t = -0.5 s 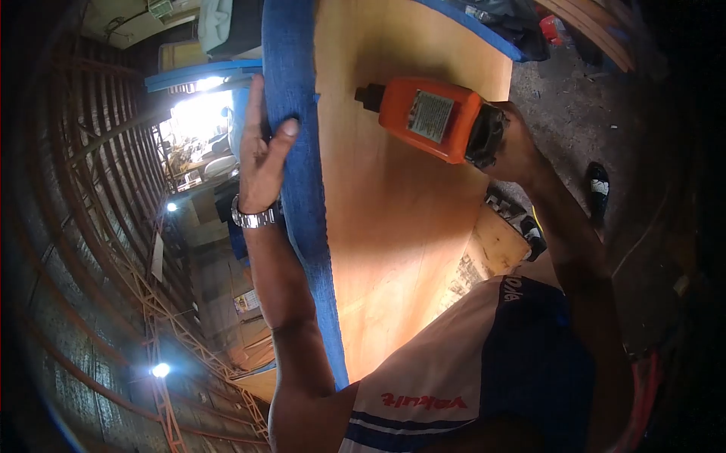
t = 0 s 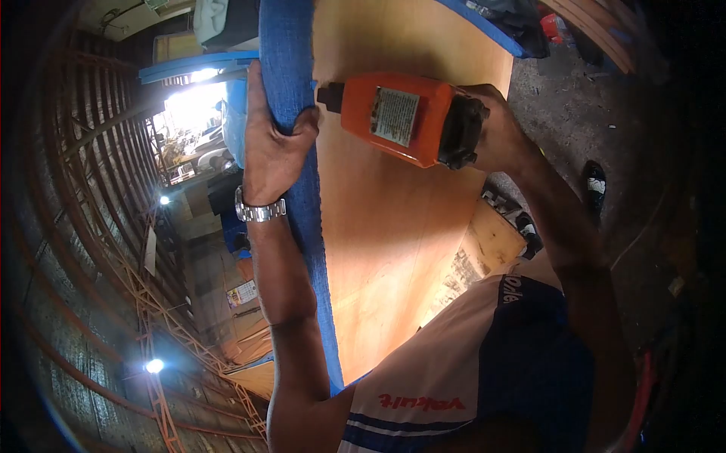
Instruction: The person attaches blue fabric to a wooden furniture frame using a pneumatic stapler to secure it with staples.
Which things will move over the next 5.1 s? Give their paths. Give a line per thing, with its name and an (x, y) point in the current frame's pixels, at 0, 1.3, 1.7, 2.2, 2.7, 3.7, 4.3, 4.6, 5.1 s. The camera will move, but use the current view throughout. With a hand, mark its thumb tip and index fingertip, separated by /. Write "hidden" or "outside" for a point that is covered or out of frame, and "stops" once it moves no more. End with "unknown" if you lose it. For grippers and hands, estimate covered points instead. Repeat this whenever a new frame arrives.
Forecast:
orange pneumatic stapler: (399, 118) (397, 134) (406, 136) (393, 139) (413, 147) (445, 171) (396, 163) (433, 141) (406, 160)
left hand: (308, 117)/(256, 72) (308, 131)/(259, 84) (307, 136)/(260, 84) (308, 137)/(260, 87) (322, 158)/(264, 101) (328, 178)/(262, 108) (257, 153)/(261, 100) (298, 148)/(258, 112) (309, 147)/(264, 117)
right hand: (435, 129)/(424, 111) (431, 154)/(427, 124) (437, 129)/(420, 118) (422, 156)/(417, 126) (450, 129)/(430, 129) (438, 199)/(432, 171) (406, 208)/(409, 156) (444, 184)/(444, 163) (446, 154)/(422, 151)

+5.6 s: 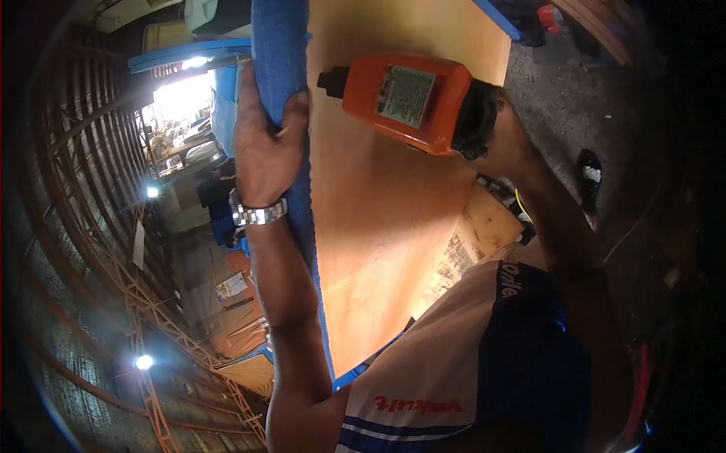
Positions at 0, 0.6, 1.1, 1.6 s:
orange pneumatic stapler: (410, 103) (453, 135) (447, 111) (402, 103)
left hand: (296, 101)/(254, 73) (255, 111)/(249, 82) (298, 87)/(254, 62) (299, 104)/(252, 65)
right hand: (434, 135)/(429, 104) (462, 140)/(438, 118) (465, 141)/(455, 114) (440, 126)/(428, 99)

